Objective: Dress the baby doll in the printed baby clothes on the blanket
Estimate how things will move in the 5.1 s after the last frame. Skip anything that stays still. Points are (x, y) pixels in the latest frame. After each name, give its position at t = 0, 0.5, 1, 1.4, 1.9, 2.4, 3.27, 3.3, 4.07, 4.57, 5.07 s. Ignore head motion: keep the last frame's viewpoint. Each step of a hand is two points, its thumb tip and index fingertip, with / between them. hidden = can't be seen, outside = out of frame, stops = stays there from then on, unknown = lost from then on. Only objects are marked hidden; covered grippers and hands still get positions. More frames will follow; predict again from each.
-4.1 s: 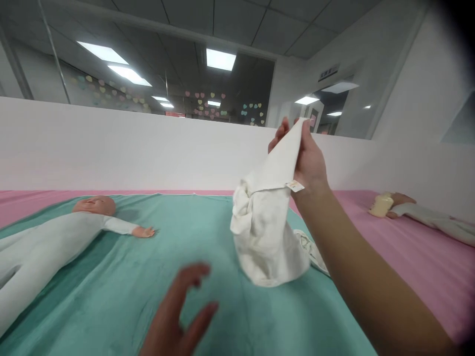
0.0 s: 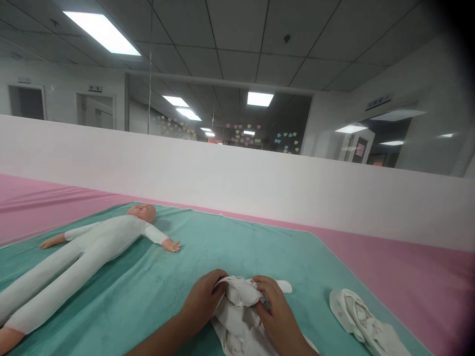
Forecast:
white printed baby shirt: (240, 316) (239, 317) (239, 318) (239, 318) (256, 307) (255, 312) (265, 307) (266, 307) (256, 311) (255, 272) (261, 286)
left hand: (225, 281)/(230, 285) (225, 281)/(230, 287) (224, 282)/(229, 287) (225, 282)/(230, 288) (218, 286)/(229, 275) (228, 289)/(225, 294) (236, 300)/(229, 305) (234, 294)/(228, 300) (209, 321)/(221, 312) (190, 251)/(192, 239) (211, 274)/(213, 275)
right hand: (257, 296)/(251, 290) (256, 295)/(250, 291) (256, 294)/(251, 291) (256, 295)/(251, 292) (293, 283)/(289, 277) (281, 278)/(279, 281) (297, 270)/(278, 272) (298, 270)/(278, 271) unknown

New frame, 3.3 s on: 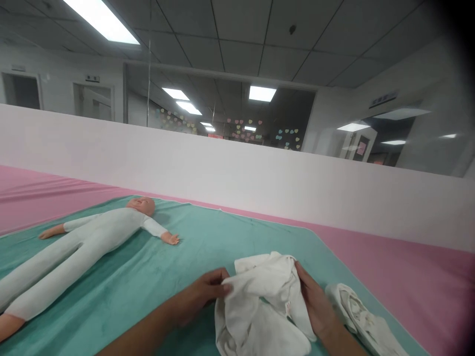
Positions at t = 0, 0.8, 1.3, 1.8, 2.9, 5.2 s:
white printed baby shirt: (263, 299) (254, 302) (253, 266) (259, 278) (250, 295) (257, 277)
left hand: (232, 286)/(226, 292) (207, 310)/(220, 303) (190, 243)/(192, 232) (210, 266)/(212, 268) (214, 273)/(216, 254) (200, 250)/(201, 248)

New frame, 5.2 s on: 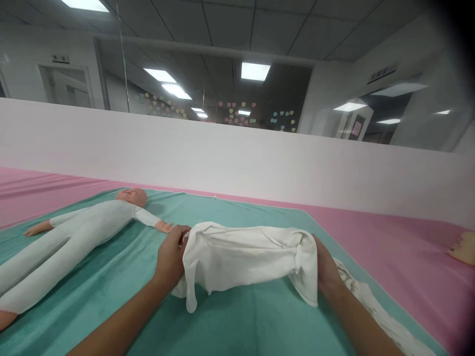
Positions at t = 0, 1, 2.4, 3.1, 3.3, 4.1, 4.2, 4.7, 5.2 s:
white printed baby shirt: (249, 257) hidden (231, 255) (231, 258) (231, 262) (225, 262) stops

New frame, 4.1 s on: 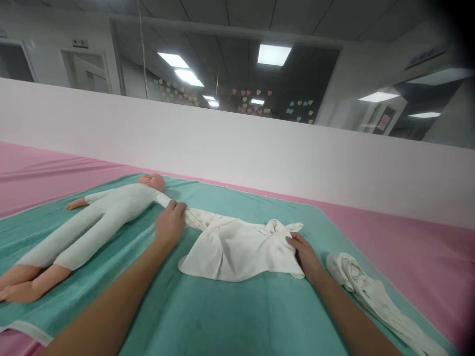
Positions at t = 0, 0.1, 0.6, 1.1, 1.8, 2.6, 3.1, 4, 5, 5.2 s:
left hand: (183, 211)/(186, 209) (180, 209)/(183, 205) (186, 215)/(186, 209) (183, 223)/(190, 217) (202, 228)/(204, 221) (201, 229)/(204, 223) (201, 228)/(203, 222) (197, 227)/(202, 222) (204, 228)/(204, 221) (204, 228)/(204, 221)

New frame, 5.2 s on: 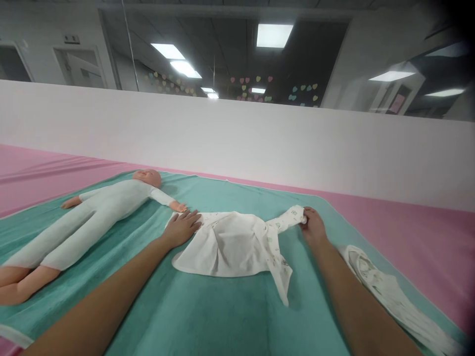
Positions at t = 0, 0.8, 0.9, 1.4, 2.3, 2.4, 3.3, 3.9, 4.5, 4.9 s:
white printed baby shirt: (235, 244) (236, 237) (237, 236) (236, 237) (237, 237) (237, 238) (239, 236) (241, 245) (245, 246) (245, 246)
left hand: (200, 223)/(202, 216) (200, 223)/(202, 216) (200, 223)/(202, 216) (200, 222)/(202, 217) (199, 223)/(202, 217) (199, 223)/(201, 217) (241, 273)/(242, 267) (235, 259)/(223, 267) (235, 252)/(236, 258) (235, 249)/(233, 258)

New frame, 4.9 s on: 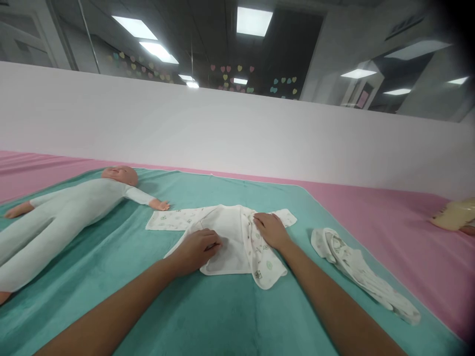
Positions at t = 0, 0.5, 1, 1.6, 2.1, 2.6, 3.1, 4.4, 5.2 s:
left hand: (221, 244)/(220, 252) (220, 244)/(221, 251) (220, 243)/(222, 251) (220, 244)/(221, 252) (220, 245)/(222, 252) (217, 244)/(221, 249) (196, 221)/(192, 220) (177, 217)/(183, 213) (224, 263)/(231, 248)
right hand: (258, 218)/(254, 218) (287, 210)/(290, 215) (294, 210)/(296, 214) (292, 219)/(290, 208) (262, 220)/(262, 212) (286, 216)/(291, 213) (249, 227)/(253, 226) (261, 225)/(256, 219) (241, 219)/(243, 214)

